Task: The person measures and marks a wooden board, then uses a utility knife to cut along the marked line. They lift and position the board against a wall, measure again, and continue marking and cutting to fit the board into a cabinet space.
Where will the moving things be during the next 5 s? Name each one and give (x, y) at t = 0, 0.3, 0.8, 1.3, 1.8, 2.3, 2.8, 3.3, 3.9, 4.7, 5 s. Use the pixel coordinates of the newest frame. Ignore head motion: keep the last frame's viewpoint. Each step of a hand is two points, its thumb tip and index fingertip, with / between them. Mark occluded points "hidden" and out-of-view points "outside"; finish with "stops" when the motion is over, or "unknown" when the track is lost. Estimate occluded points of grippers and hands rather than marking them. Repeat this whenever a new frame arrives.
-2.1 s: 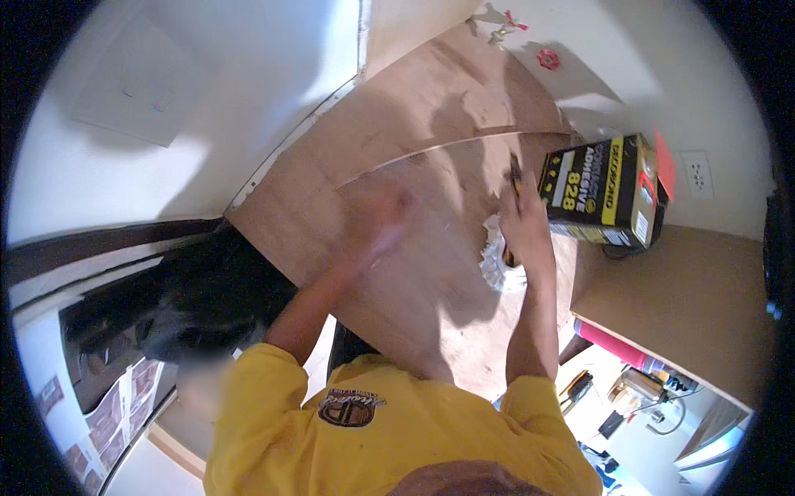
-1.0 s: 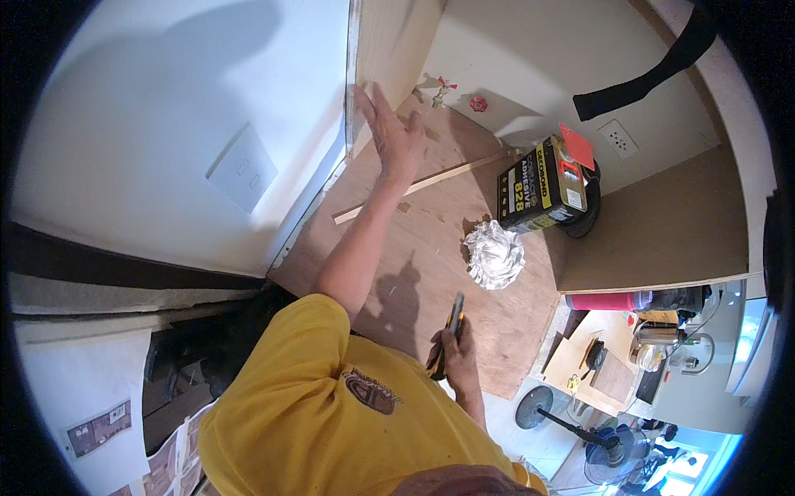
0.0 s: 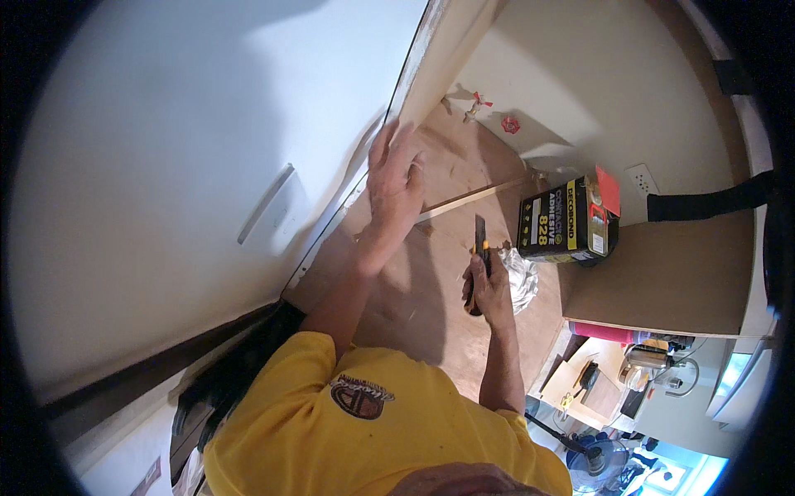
black and yellow utility knife: (479, 260) (489, 192) (439, 132) (441, 131) (428, 138) (423, 135) (420, 138) (423, 142) (415, 147) stops
left hand: (423, 156)/(409, 133) (452, 151)/(444, 117) (411, 191)/(407, 174) (410, 247)/(409, 227) (411, 248)/(411, 232) (410, 249)/(410, 235) stops
right hand: (475, 256)/(472, 261) (479, 194)/(481, 198) (433, 139)/(445, 131) (430, 138)/(441, 132) (424, 144)/(431, 133) (422, 144)/(427, 129) (417, 149)/(426, 137) (416, 150)/(426, 143) stops

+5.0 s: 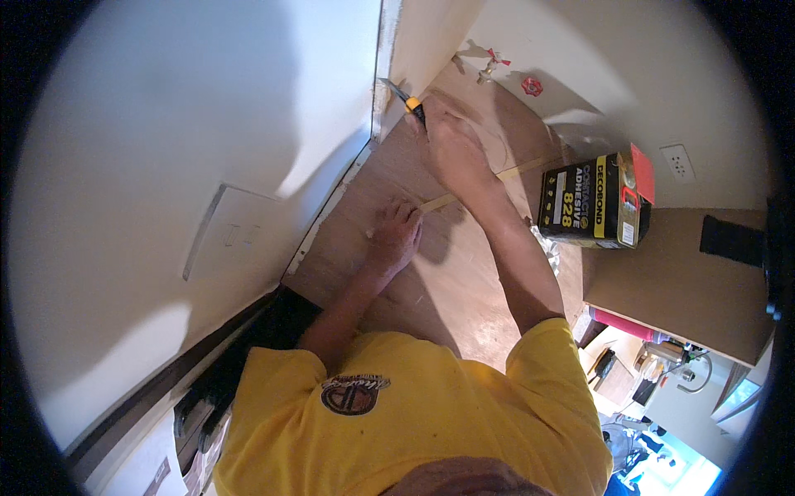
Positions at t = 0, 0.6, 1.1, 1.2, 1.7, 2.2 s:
black and yellow utility knife: (417, 110) (411, 119) (413, 111) (412, 110) (433, 150) outside
left hand: (420, 225)/(416, 213) (422, 227)/(418, 213) (421, 228)/(418, 214) (421, 227)/(419, 214) (414, 209)/(410, 192) (446, 121)/(442, 99)
right hand: (410, 119)/(426, 115) (404, 126)/(420, 118) (406, 120)/(421, 111) (410, 124)/(423, 114) (426, 154)/(429, 133) outside

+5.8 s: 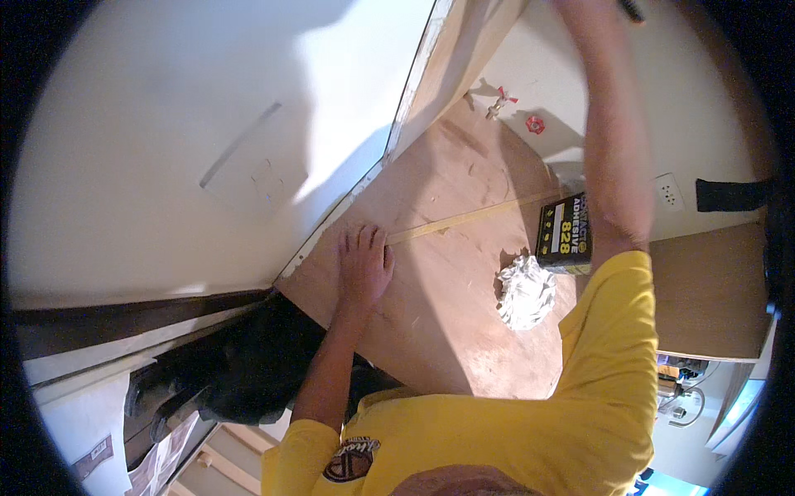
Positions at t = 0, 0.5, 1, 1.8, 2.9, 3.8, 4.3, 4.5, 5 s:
black and yellow utility knife: hidden (488, 129) (568, 72) hidden hidden (462, 312) (453, 380) (459, 361) (459, 352)
left hand: (387, 251)/(380, 233) (389, 250)/(380, 232) (390, 250)/(382, 233) (381, 250)/(374, 233) (376, 254)/(370, 238) (379, 210)/(361, 192) (447, 116)/(382, 108) (491, 69)/(426, 36) (489, 7)/outside

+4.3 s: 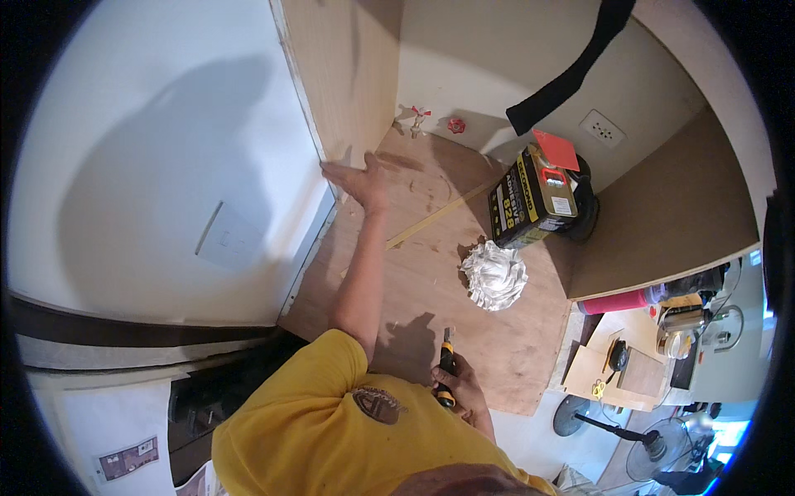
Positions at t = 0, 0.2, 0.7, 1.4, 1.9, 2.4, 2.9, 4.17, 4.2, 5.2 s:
black and yellow utility knife: (446, 370) (448, 352) (452, 346) (472, 366) (504, 363) (533, 332) (528, 348) stops
contact adhesive can: (533, 198) (533, 198) (533, 198) (533, 198) (533, 198) (533, 198) (533, 198) (552, 196) (550, 194) (411, 139)
steel and black electric kettle: (583, 205) (583, 205) (583, 205) (583, 205) (583, 205) (583, 205) (583, 205) (583, 205) (583, 205) (496, 172)
left hand: (369, 153)/(319, 164) (369, 109)/(313, 107) (352, 60)/(323, 28) (329, 177)/(304, 171) (349, 198)/(348, 188) (384, 273)/(378, 258) (415, 285)/(416, 271) (553, 213)/(508, 184) (550, 212)/(506, 184) (397, 153)/(352, 130)
right hand: (434, 368)/(441, 354) (435, 353)/(445, 339) (445, 349)/(466, 333) (459, 370)/(473, 360) (498, 366)/(506, 354) (525, 347)/(543, 330) (556, 354)/(567, 345) (562, 325)/(564, 317) (562, 317)/(566, 308) (481, 192)/(484, 196)

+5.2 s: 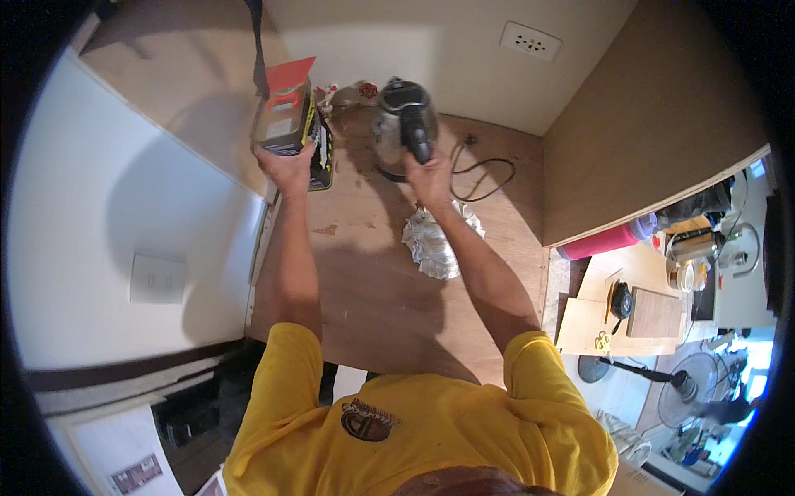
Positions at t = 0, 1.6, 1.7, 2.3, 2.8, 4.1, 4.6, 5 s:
steel and black electric kettle: (404, 126) (367, 135) stops
black tape measure: (621, 301) (628, 312) (621, 306) (503, 315) (462, 281) stops
yellow-handled scissors: (602, 342) (598, 343) (594, 340) (573, 307) (548, 276) stops
yellow pencil: (614, 315) (614, 315) (614, 315) (614, 315) (614, 315) hidden (622, 317) (500, 347)
small plywood board: (655, 314) (655, 314) (655, 314) (655, 314) (655, 314) (629, 315) (637, 326) (581, 340)
small laminate scrap: hidden hidden hidden (614, 277) (614, 277) (608, 273) (595, 309) hidden
left hand: (308, 140)/(259, 134) (607, 326)/(623, 292) (611, 319)/(627, 291) (504, 318)/(498, 296) (518, 336)/(512, 319) (590, 268)/(584, 257) (577, 302)/(573, 294) (467, 329)/(447, 318)
right hand: (405, 152)/(412, 155) (599, 350)/(609, 342) (595, 346)/(602, 338) (574, 320)/(579, 310) (598, 334)/(605, 326) (649, 350)/(648, 351) (654, 379)/(650, 371) (628, 384)/(624, 374)

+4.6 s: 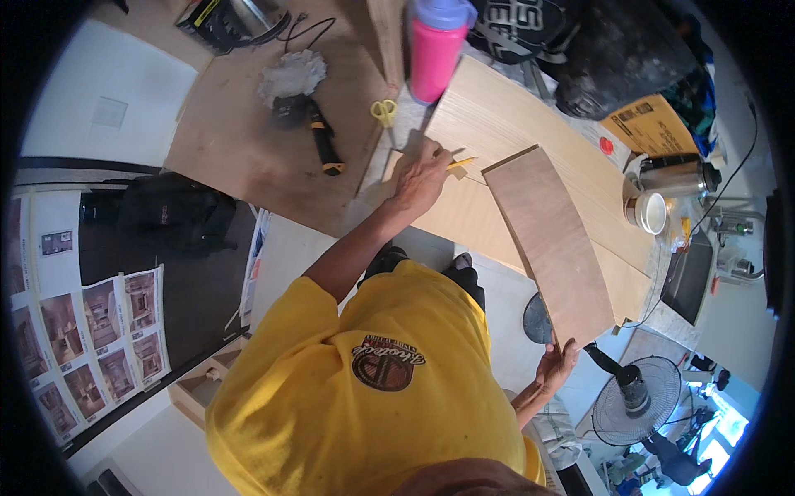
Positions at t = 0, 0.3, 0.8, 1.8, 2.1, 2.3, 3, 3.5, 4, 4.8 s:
yellow pencil: (460, 162) (259, 155) hidden hidden hidden hidden hidden hidden hidden hidden
small plywood board: (553, 242) (415, 198) (261, 155) (270, 163) stops
white plastic tub: (646, 212) (646, 212) (646, 212) (646, 212) (646, 212) (646, 212) (632, 148) (636, 154) (636, 154) hidden
wide wood-grain laminate sheet: (547, 143) (547, 143) (547, 143) (547, 143) (547, 143) (547, 143) (537, 168) (531, 176) (528, 198) (535, 376)
narrow wood-grain laminate sheet: (491, 229) (491, 229) (491, 229) (552, 250) (548, 249) (533, 237) (520, 240) (528, 248) (536, 281) (530, 199)
left hand: (448, 169)/(443, 156) (295, 161)/(285, 151) (235, 187)/(221, 181) (393, 162)/(374, 135) (385, 169)/(373, 159) (389, 175)/(379, 166) (400, 189)/(396, 176) (382, 207)/(377, 191) (373, 208)/(369, 208) (442, 132)/(440, 129)
right hand: (574, 342)/(574, 329) (507, 313)/(507, 296) (305, 202)/(306, 193) (591, 300)/(587, 302) (584, 293)/(579, 294) (591, 296)/(587, 304) (613, 141)/(644, 148) (589, 317)/(581, 315) (574, 322)/(570, 317) (509, 460)/(519, 451)

